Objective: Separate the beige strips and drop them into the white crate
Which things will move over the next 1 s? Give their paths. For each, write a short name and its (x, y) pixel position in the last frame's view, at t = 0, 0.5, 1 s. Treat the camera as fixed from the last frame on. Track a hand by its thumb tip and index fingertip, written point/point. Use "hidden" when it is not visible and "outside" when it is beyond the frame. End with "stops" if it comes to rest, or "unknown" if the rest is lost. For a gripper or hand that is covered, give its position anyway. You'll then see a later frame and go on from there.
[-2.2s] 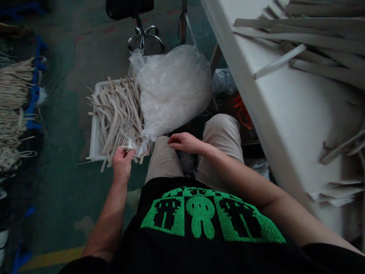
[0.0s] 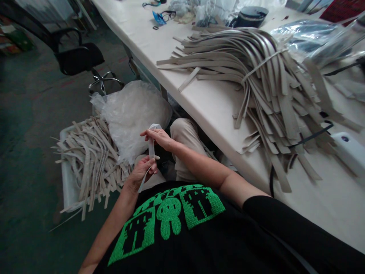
left hand: (155, 158)/(158, 158) (156, 160)/(155, 160) (164, 169)/(159, 168)
right hand: (145, 129)/(141, 135) (149, 120)/(145, 128) (148, 120)/(145, 129)

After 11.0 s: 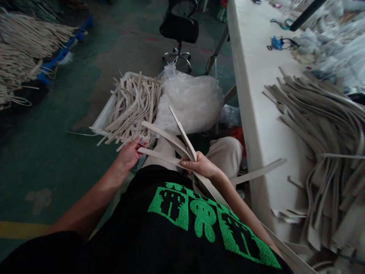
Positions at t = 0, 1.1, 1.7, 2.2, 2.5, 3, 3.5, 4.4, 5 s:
bunch of beige strips: (195, 165) (184, 158) (185, 157) (182, 158) (184, 158) (182, 156) (171, 157) (172, 156) (178, 156)
clear plastic sleeve: (141, 142) (126, 152) (126, 152) (139, 150) (138, 146) (136, 142) (134, 144) (138, 150) (147, 149)
left hand: (140, 136)/(140, 140) (148, 147)/(143, 150) (151, 150)/(146, 152) (155, 152)/(151, 154) (154, 152)/(148, 153) (150, 149)/(143, 149) (154, 154)/(149, 153) (153, 152)/(147, 152) (153, 151)/(147, 151)
right hand: (180, 164)/(184, 168) (168, 155)/(170, 158) (170, 152)/(174, 155) (170, 154)/(174, 156) (170, 159)/(173, 159) (168, 155)/(165, 154) (159, 155)/(162, 156) (161, 157)/(163, 158) (166, 157)/(167, 158)

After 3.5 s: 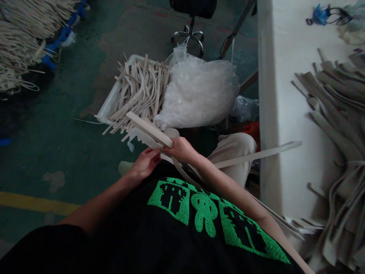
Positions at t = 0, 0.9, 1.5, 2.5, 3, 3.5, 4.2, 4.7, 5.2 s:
bunch of beige strips: (177, 153) (178, 152) (185, 152) (188, 150) (188, 152) (191, 152) (195, 146) (215, 141) (211, 143)
clear plastic sleeve: (139, 137) (142, 143) (152, 143) (167, 148) (173, 157) (163, 148) (150, 155) (170, 151) (173, 158)
single beige strip: hidden hidden hidden (180, 164) hidden hidden (147, 150) (167, 156) (168, 167)
left hand: (160, 148)/(154, 148) (158, 147)/(152, 146) (159, 145)/(152, 145) (170, 152)/(163, 152) (165, 149)/(164, 146) (153, 141)/(159, 140) (139, 104)/(135, 110) (168, 158)/(161, 159) (175, 144)/(174, 142)
right hand: (164, 150)/(167, 151) (166, 153)/(168, 153) (171, 152)/(172, 154) (173, 148)/(168, 144) (170, 154)/(169, 153) (172, 152)/(172, 149) (185, 146)/(182, 144) (209, 124)/(201, 121) (201, 129)/(196, 126)

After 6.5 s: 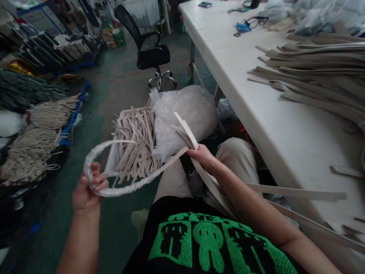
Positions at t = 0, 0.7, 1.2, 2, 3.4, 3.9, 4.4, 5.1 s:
bunch of beige strips: (201, 161) (200, 161) (196, 165) (198, 156) (199, 162) (200, 161) (205, 158) (204, 154)
single beige strip: (104, 193) (192, 165) (177, 156) (144, 155) hidden hidden hidden hidden
long clear plastic sleeve: hidden hidden hidden hidden (165, 153) (175, 158) (182, 162) (178, 165)
right hand: (182, 151)/(184, 151) (181, 149)/(184, 153) (180, 164)/(184, 162) (183, 148)/(186, 152) (184, 152)/(183, 156) (183, 150)/(185, 155) (189, 141)/(192, 144) (190, 139)/(195, 142)

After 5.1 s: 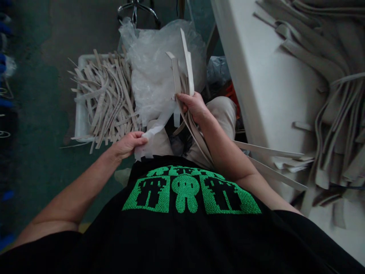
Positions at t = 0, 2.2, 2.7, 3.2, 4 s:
bunch of beige strips: (189, 113) (190, 114) (190, 115) (190, 114) (177, 125)
long clear plastic sleeve: (160, 123) (169, 158) (165, 163) (166, 190) (166, 190)
short clear plastic sleeve piece: hidden hidden hidden (129, 128) (144, 111)
left hand: (151, 142)/(145, 142) (168, 130)/(162, 124) (176, 131)/(174, 128) (110, 116)/(112, 113) (137, 100)/(139, 102)
right hand: (174, 94)/(180, 98) (175, 93)/(185, 104) (174, 94)/(184, 105) (174, 101)/(180, 104) (154, 119)/(166, 120)

